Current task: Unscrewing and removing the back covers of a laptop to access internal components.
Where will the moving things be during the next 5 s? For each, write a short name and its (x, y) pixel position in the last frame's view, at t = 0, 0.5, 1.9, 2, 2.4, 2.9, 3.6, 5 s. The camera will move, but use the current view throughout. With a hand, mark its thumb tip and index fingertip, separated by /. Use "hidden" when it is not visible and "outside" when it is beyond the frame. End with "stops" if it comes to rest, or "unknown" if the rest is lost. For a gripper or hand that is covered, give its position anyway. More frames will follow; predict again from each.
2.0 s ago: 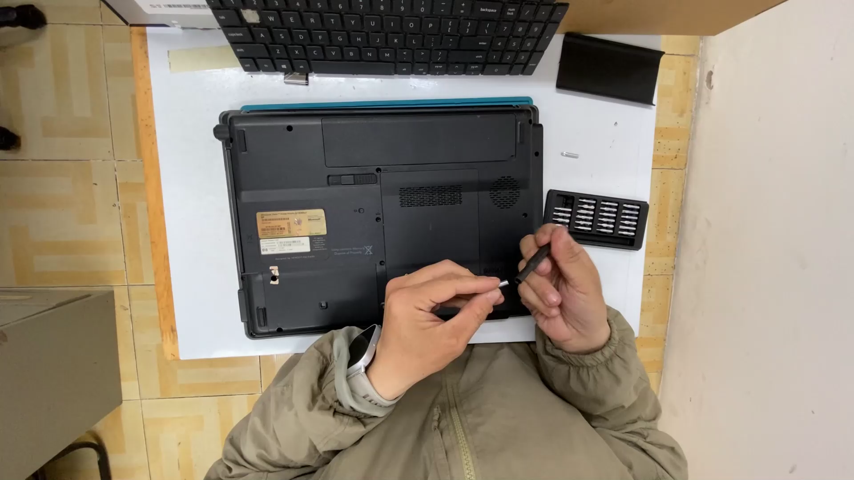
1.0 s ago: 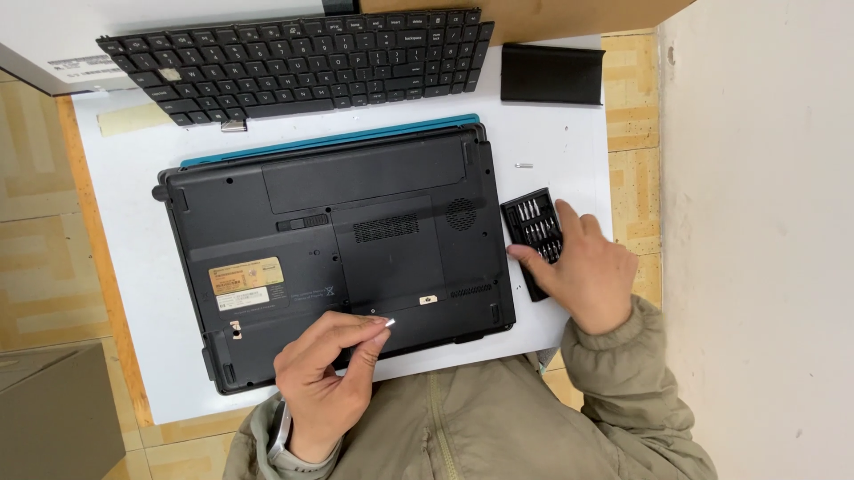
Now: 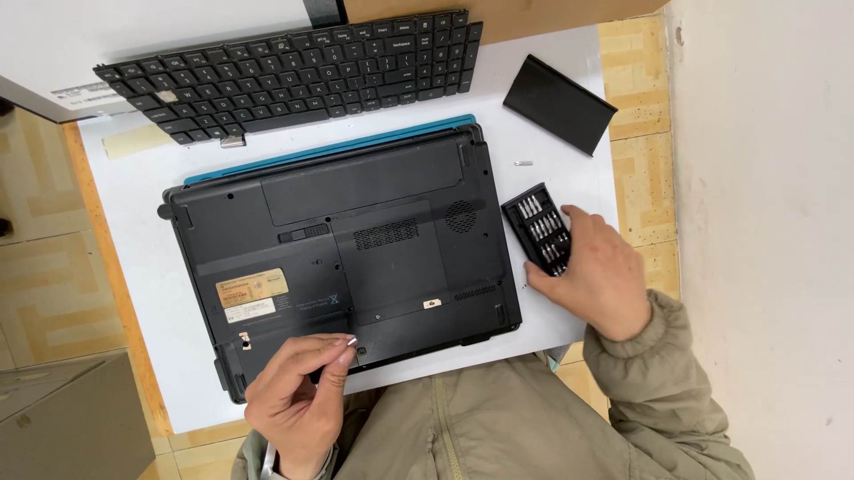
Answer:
black screwdriver: hidden hidden (503, 323) (499, 329) (490, 336) (506, 369) (492, 344) (448, 310)
black tray of screwdriver bits: (544, 236) (564, 86) (551, 163) stops
small silver screwdriver bit: (351, 341) (345, 340) (430, 339) (428, 342) (426, 353) (448, 380) hidden hidden
left hand: (350, 345)/(346, 347) (343, 344)/(339, 346) (422, 331)/(423, 338) (421, 332)/(422, 339) (419, 352)/(420, 357) (446, 377)/(439, 385) (449, 365)/(440, 366) (225, 357)/(216, 352)
right hand: (527, 265)/(563, 209) (563, 132)/(587, 70) (490, 333)/(490, 325) (488, 340)/(489, 331) (490, 350)/(481, 337) (480, 395)/(460, 374) (482, 369)/(526, 326) (444, 322)/(462, 319)

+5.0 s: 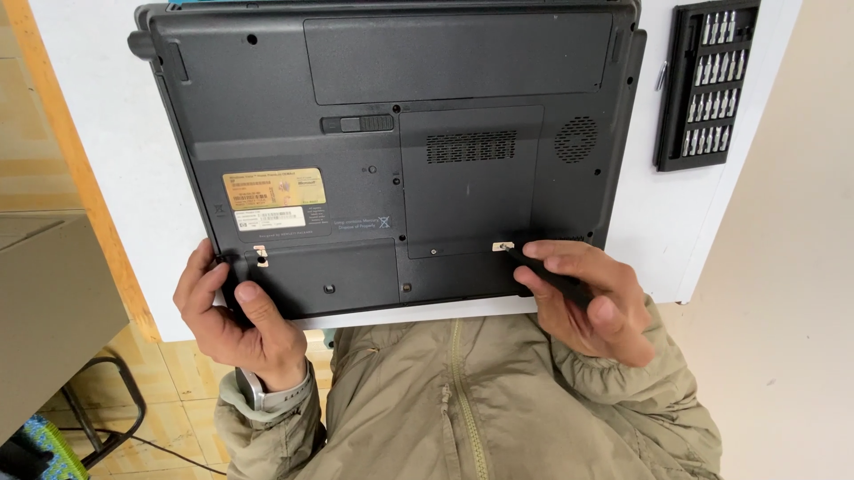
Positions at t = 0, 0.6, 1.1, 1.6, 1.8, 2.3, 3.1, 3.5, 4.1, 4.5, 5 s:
black screwdriver: (555, 277) (553, 286) (552, 282) (567, 278) (559, 286) (553, 290) (538, 298) (550, 276) (546, 289) (552, 286) (557, 298)
left hand: (239, 284)/(223, 272) (262, 273)/(222, 255) (294, 251)/(281, 235) (298, 251)/(286, 233) (298, 251)/(285, 234) (295, 254)/(285, 236) (294, 247)/(286, 233) (293, 251)/(288, 234) (294, 253)/(286, 238) (297, 247)/(288, 232) (304, 246)/(296, 234)
right hand: (527, 282)/(604, 307) (550, 271)/(589, 301) (531, 279)/(593, 304) (553, 276)/(632, 297) (547, 283)/(610, 317) (542, 277)/(584, 309) (553, 318)/(516, 273) (535, 268)/(598, 301) (544, 278)/(575, 309) (586, 306)/(548, 272) (540, 265)/(593, 325)

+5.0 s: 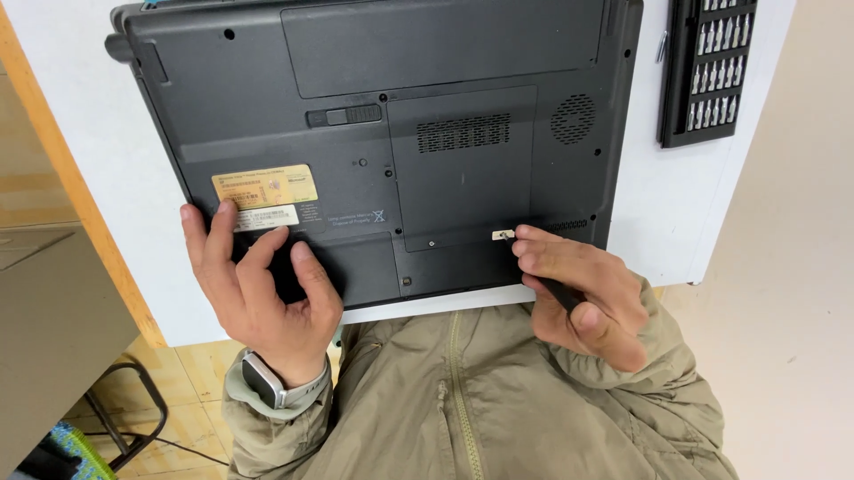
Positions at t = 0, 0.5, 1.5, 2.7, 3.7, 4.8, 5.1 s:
black screwdriver: (555, 287) (557, 281) (558, 273) (566, 265) (555, 264) (554, 257) (550, 263)
left hand: (293, 246)/(285, 234) (226, 220)/(185, 181) (356, 135)/(351, 121) (355, 110)/(351, 107) (352, 112)/(350, 105) (338, 104)/(340, 97) (340, 104)/(341, 97)
right hand: (538, 253)/(590, 314) (517, 289)/(586, 306) (545, 246)/(592, 298) (556, 247)/(608, 278) (531, 257)/(583, 283) (564, 268)/(560, 246) (504, 271)/(587, 286)

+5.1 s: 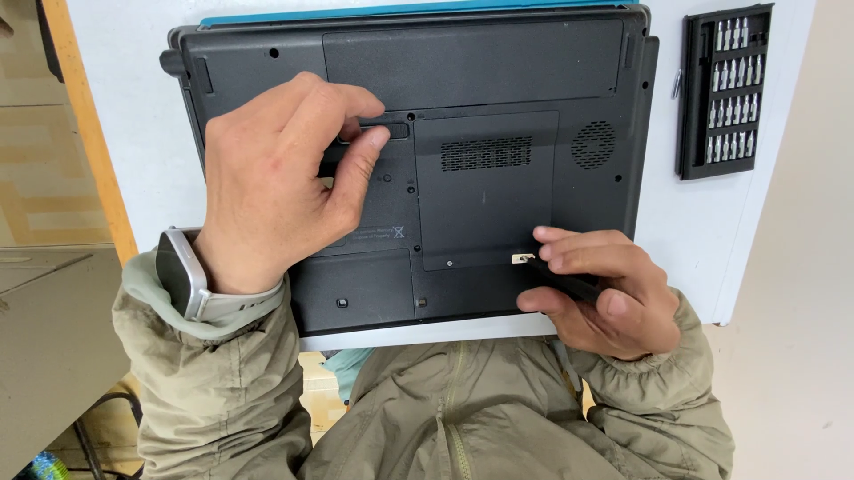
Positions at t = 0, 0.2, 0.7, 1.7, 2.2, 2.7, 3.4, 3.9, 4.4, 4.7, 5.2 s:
black screwdriver: (570, 283) (581, 289) (591, 286) (487, 301) (487, 298) (491, 288) (477, 290) (466, 291) (459, 283) (455, 277) (449, 293)
left hand: (370, 122)/(372, 115) (365, 120)/(368, 113) (364, 118)/(366, 111) (276, 61)/(258, 85) (252, 32)/(235, 73) (214, 12)/(193, 80) (451, 303)/(495, 316) (476, 308)/(479, 278) (465, 296)/(483, 295) (473, 283)/(451, 291) (466, 308)/(449, 291)
right hand: (521, 294)/(611, 301) (612, 300)/(557, 277) (559, 282)/(666, 290) (473, 293)/(508, 321) (488, 316)/(485, 287) (518, 304)/(502, 282) (609, 393)/(514, 307) (623, 265)/(600, 235) (568, 257)/(560, 238) (570, 261)/(562, 241) (572, 264)/(562, 239)

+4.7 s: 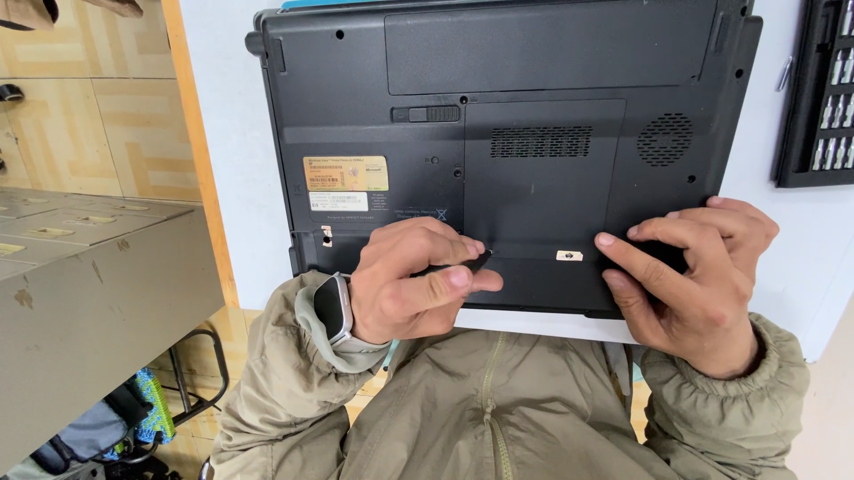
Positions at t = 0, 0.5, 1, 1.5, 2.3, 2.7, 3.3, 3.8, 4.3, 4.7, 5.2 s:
black screwdriver: (475, 263) (467, 277) (470, 272) (467, 274) (468, 270) (474, 282) (479, 295) (484, 300) (476, 287) (487, 299) (501, 297)
left hand: (497, 272)/(463, 275) (480, 294)/(469, 275) (490, 287)/(477, 284) (479, 292)/(473, 271) (482, 289)/(464, 292) (480, 308)/(482, 279) (489, 315)/(501, 273) (491, 322)/(499, 281) (493, 301)/(477, 284) (504, 316)/(493, 290) (515, 299)/(519, 304)
right hand: (610, 262)/(604, 240) (612, 266)/(605, 239) (623, 282)/(612, 236) (638, 291)/(618, 237) (642, 293)/(619, 234) (641, 296)/(618, 235) (642, 296)/(617, 235) (641, 296)/(616, 235) (616, 267)/(610, 245) (567, 270)/(555, 262) (506, 306)/(500, 278)

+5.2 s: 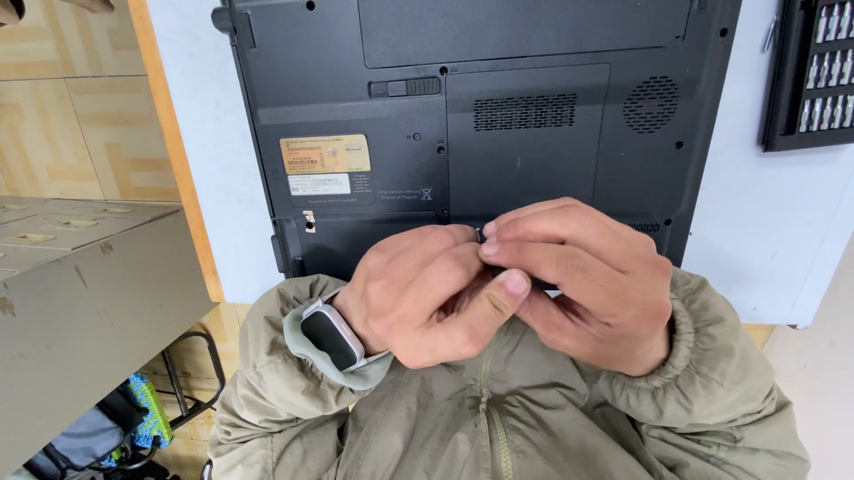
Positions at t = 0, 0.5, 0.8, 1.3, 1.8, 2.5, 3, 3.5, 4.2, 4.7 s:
black screwdriver: (492, 271) (503, 259) (508, 253) (505, 265) (509, 266) (691, 233) (647, 252) (636, 249) (597, 250) (607, 245)
left hand: (507, 273)/(511, 276) (438, 211)/(459, 207) (445, 206)/(454, 215) (461, 210)/(450, 226) (474, 214)/(460, 229) (474, 210)/(447, 246) (470, 211)/(447, 257) (461, 210)/(449, 245) (473, 223)/(460, 233) (447, 133)/(443, 140)
right hand: (498, 280)/(491, 251) (487, 237)/(499, 251) (505, 258)/(483, 234) (502, 280)/(488, 243) (505, 282)/(490, 246) (653, 231)/(821, 232) (608, 253)/(726, 257) (596, 254)/(709, 254) (547, 265)/(634, 255) (578, 244)/(643, 256)

